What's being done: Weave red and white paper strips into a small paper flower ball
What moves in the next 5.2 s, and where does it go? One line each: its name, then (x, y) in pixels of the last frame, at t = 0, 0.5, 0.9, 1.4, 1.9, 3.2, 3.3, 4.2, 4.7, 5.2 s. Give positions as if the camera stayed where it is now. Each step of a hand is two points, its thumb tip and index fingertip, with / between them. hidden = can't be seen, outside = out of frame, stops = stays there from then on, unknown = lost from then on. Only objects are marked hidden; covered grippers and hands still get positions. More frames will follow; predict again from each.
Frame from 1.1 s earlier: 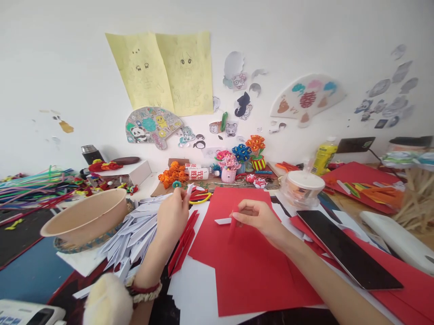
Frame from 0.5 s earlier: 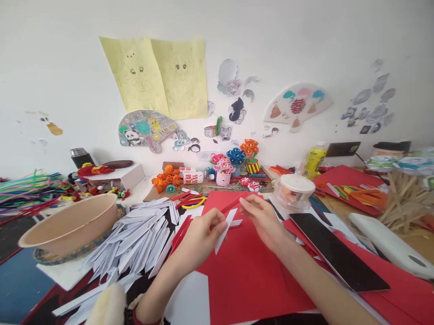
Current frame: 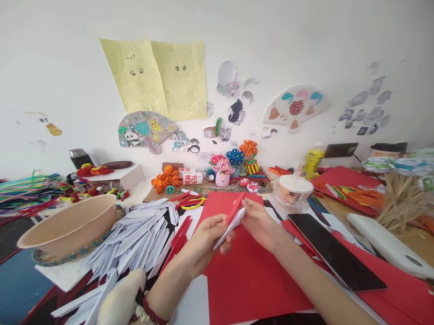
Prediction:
folded red paper strip: (235, 209) (232, 216) (228, 221) (229, 217) (224, 221) (224, 222) (224, 222) (225, 224) (229, 227) (228, 230)
folded white paper strip: (230, 228) (222, 235) (223, 239) (227, 237) (228, 229) (228, 227) (229, 227) (228, 226) (232, 227) (230, 231)
left hand: (236, 221)/(233, 229) (234, 219)/(227, 230) (236, 218)/(235, 229) (237, 222)/(233, 226) (227, 219)/(229, 233) (227, 222)/(224, 237) (227, 221)/(225, 236) (227, 222)/(228, 236) (191, 216)/(196, 220) (180, 219)/(179, 223)
right hand: (241, 201)/(239, 208) (236, 206)/(236, 211) (232, 210)/(235, 216) (229, 211)/(233, 216) (226, 213)/(227, 219) (226, 217)/(227, 221) (225, 216)/(227, 220) (226, 214)/(226, 212) (226, 216)/(231, 224) (223, 220)/(228, 228)

